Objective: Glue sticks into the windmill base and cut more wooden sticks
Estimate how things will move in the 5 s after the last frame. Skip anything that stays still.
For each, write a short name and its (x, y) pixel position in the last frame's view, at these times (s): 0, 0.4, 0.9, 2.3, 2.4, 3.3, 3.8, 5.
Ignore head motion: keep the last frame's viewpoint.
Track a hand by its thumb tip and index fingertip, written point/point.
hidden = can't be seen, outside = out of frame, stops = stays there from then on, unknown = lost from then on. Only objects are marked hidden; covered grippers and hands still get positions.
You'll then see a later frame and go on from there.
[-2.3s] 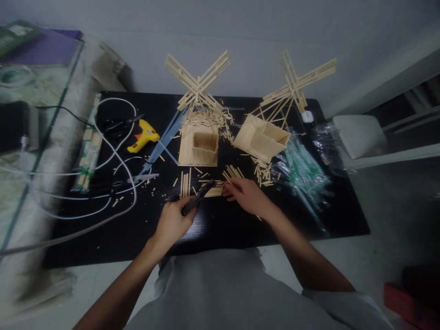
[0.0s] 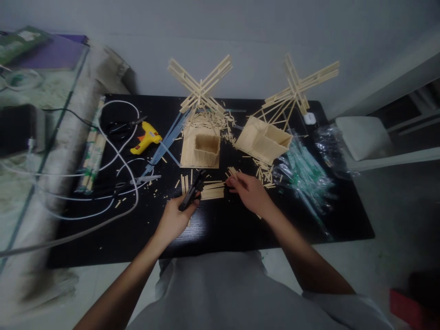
black cutting pliers: (192, 191) (193, 191) (195, 188) (196, 185) (197, 186) (196, 185) (183, 164) (204, 138)
left hand: (199, 200)/(198, 194) (200, 199)/(199, 193) (201, 198)/(200, 191) (202, 195)/(201, 198) (203, 196)/(202, 199) (202, 195)/(202, 197) (192, 176)/(189, 177) (196, 150)/(191, 149)
right hand: (228, 178)/(227, 185) (227, 179)/(224, 185) (225, 179)/(223, 185) (227, 177)/(223, 182) (226, 178)/(222, 183) (225, 177)/(221, 183) (226, 163)/(218, 167) (223, 131)/(220, 135)

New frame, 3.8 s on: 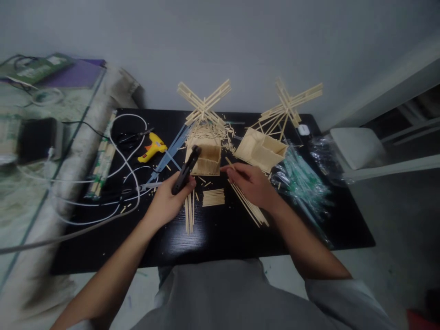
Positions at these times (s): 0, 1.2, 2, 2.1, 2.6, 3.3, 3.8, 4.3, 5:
black cutting pliers: (187, 171) (207, 147) (208, 149) stops
left hand: (195, 182)/(193, 184) (200, 158)/(195, 157) (201, 161)/(196, 161) (201, 160)/(196, 161) (198, 163)/(193, 164) (197, 163)/(192, 162) stops
right hand: (226, 170)/(220, 173) (224, 141)/(221, 145) (225, 143)/(221, 147) (225, 142)/(221, 146) (222, 143)/(220, 149) (220, 145)/(220, 151) (221, 145)/(220, 155) stops

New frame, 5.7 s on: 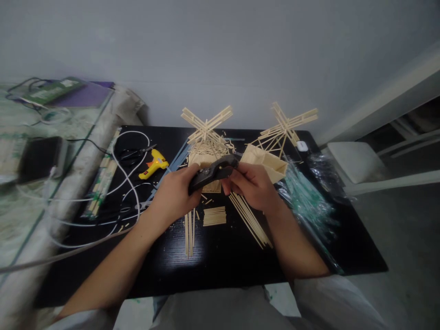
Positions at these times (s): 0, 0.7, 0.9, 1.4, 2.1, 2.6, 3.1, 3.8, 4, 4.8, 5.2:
black cutting pliers: (212, 171) (213, 171) (212, 171) (208, 167) (209, 167) (209, 166) (208, 167) (191, 160) (170, 179) (124, 212) (113, 213)
long wooden stick: hidden hidden hidden (215, 173) (215, 175) (214, 174) (215, 173) (215, 178) (210, 185) (163, 229) (161, 238)
left hand: (197, 186)/(198, 184) (195, 188)/(196, 185) (195, 186)/(195, 185) (194, 181)/(193, 181) (193, 182)/(191, 183) (193, 182)/(192, 183) (196, 181)/(194, 185) (202, 176)/(202, 182) (185, 192)/(184, 199) (153, 215)/(150, 220) (145, 217)/(143, 222)
right hand: (226, 170)/(223, 184) (226, 166)/(223, 180) (226, 166)/(223, 181) (221, 169)/(220, 170) (220, 170)/(218, 174) (219, 170)/(220, 168) (218, 169)/(218, 170) (224, 167)/(228, 170) (229, 169)/(234, 173) (189, 247)/(189, 242) (196, 238)/(194, 241)

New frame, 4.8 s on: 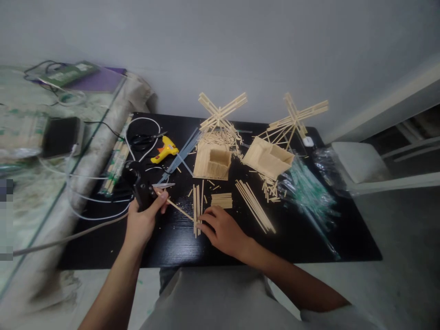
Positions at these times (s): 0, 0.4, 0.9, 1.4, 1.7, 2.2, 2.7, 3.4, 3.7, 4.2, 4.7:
black cutting pliers: (141, 188) (131, 188) (148, 182) (168, 170) (180, 166) (183, 181) (180, 181) (201, 168) (196, 148) (195, 154) (197, 158)
long wooden stick: (176, 206) (173, 215) (179, 217) (194, 209) (207, 216) (184, 197) (195, 202) (214, 181) (206, 168) (200, 178) (202, 176)
short wooden stick: (203, 199) (201, 198) (200, 200) (202, 203) (209, 202) (220, 202) (226, 202) (216, 189) (208, 172) (201, 182) (202, 180)
left hand: (167, 193)/(163, 198) (160, 194)/(157, 199) (171, 188)/(165, 193) (187, 181)/(181, 184) (200, 180)/(193, 183) (194, 181)/(195, 183) (193, 179)/(192, 182) (213, 176)/(208, 177) (205, 159)/(200, 156) (200, 166)/(194, 166) (201, 168)/(198, 169)
right hand: (198, 225)/(197, 222) (203, 220)/(201, 222) (211, 217)/(207, 217) (213, 223)/(209, 226) (214, 223)/(213, 224) (216, 225)/(216, 222) (216, 225)/(217, 222) (213, 200)/(210, 195) (205, 181)/(205, 180) (201, 187)/(203, 187) (197, 182)/(201, 183)

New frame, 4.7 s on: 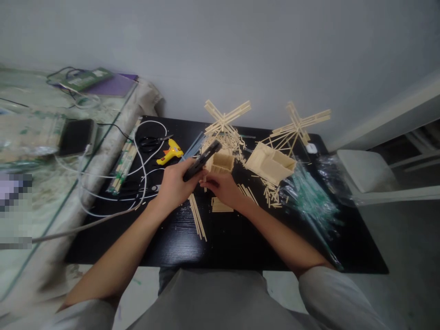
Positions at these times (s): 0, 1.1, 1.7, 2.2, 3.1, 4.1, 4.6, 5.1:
black cutting pliers: (201, 161) (197, 168) (196, 168) (196, 169) (198, 172) (201, 171) (201, 171) (184, 174)
left hand: (205, 171)/(201, 171) (205, 180)/(204, 177) (206, 177)/(203, 177) (206, 177)/(204, 177) (203, 179)/(200, 179) (204, 179)/(202, 177) (204, 180)/(202, 177) (177, 186)/(176, 168)

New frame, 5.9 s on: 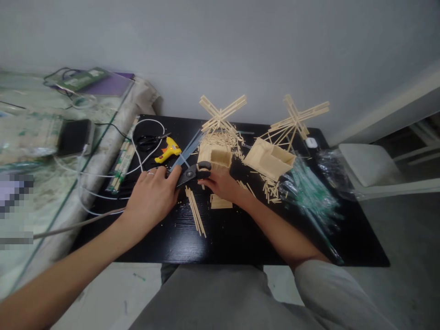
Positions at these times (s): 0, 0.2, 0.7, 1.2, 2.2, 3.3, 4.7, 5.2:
black cutting pliers: (188, 174) (188, 174) (188, 175) (170, 171) (193, 197) (207, 199) (208, 207) (211, 210)
long wooden stick: (201, 177) (201, 177) (201, 180) (194, 174) (220, 213) (224, 204) (229, 229) (232, 236)
short wooden stick: (202, 182) (202, 183) (203, 183) (223, 172) (210, 193) (217, 194) (225, 197) hidden
left hand: (177, 185)/(176, 170) (175, 186)/(176, 174) (166, 182)/(173, 176) (168, 178)/(166, 169) (195, 197)/(187, 208) (202, 203)/(199, 206) (204, 207)/(196, 216) (208, 210)/(196, 219)
right hand: (198, 181)/(200, 183) (197, 182)/(200, 182) (197, 181)/(201, 183) (218, 173)/(216, 169) (217, 198)/(216, 197) (224, 204)/(222, 213) (220, 216)/(226, 200) (221, 221)/(217, 206)

